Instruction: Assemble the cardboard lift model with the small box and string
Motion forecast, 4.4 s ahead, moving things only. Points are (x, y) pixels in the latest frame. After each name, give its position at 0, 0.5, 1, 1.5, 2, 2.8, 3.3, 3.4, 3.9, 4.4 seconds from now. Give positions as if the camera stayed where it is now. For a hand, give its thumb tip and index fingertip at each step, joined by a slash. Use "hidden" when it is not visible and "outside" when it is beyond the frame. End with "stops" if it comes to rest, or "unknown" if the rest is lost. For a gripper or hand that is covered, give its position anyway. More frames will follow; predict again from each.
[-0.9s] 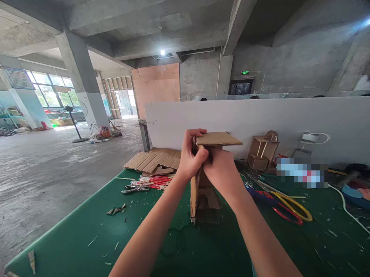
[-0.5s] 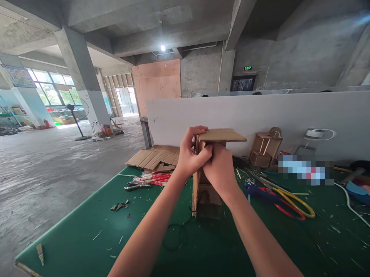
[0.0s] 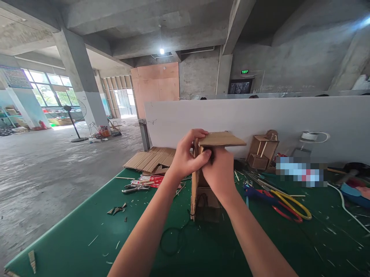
left hand: (210, 152)/(206, 140) (209, 149)/(204, 138) (209, 148)/(203, 138) (210, 148)/(204, 138) (210, 149)/(205, 137) (208, 148)/(206, 137) (218, 125)/(216, 126) (219, 129)/(220, 129) (225, 134)/(225, 138) (225, 134)/(226, 138)
right hand: (205, 152)/(198, 147) (205, 151)/(197, 146) (204, 156)/(196, 156) (204, 159)/(195, 157) (227, 150)/(231, 162) (232, 144)/(225, 137) (223, 144)/(226, 147) (221, 145)/(221, 149) (220, 144)/(219, 155) (220, 143)/(219, 155)

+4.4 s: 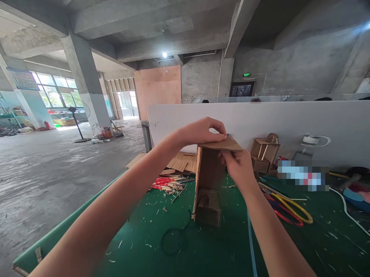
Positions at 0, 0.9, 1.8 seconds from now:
right hand: (221, 146)/(220, 158) (221, 144)/(220, 146) (221, 145)/(218, 145)

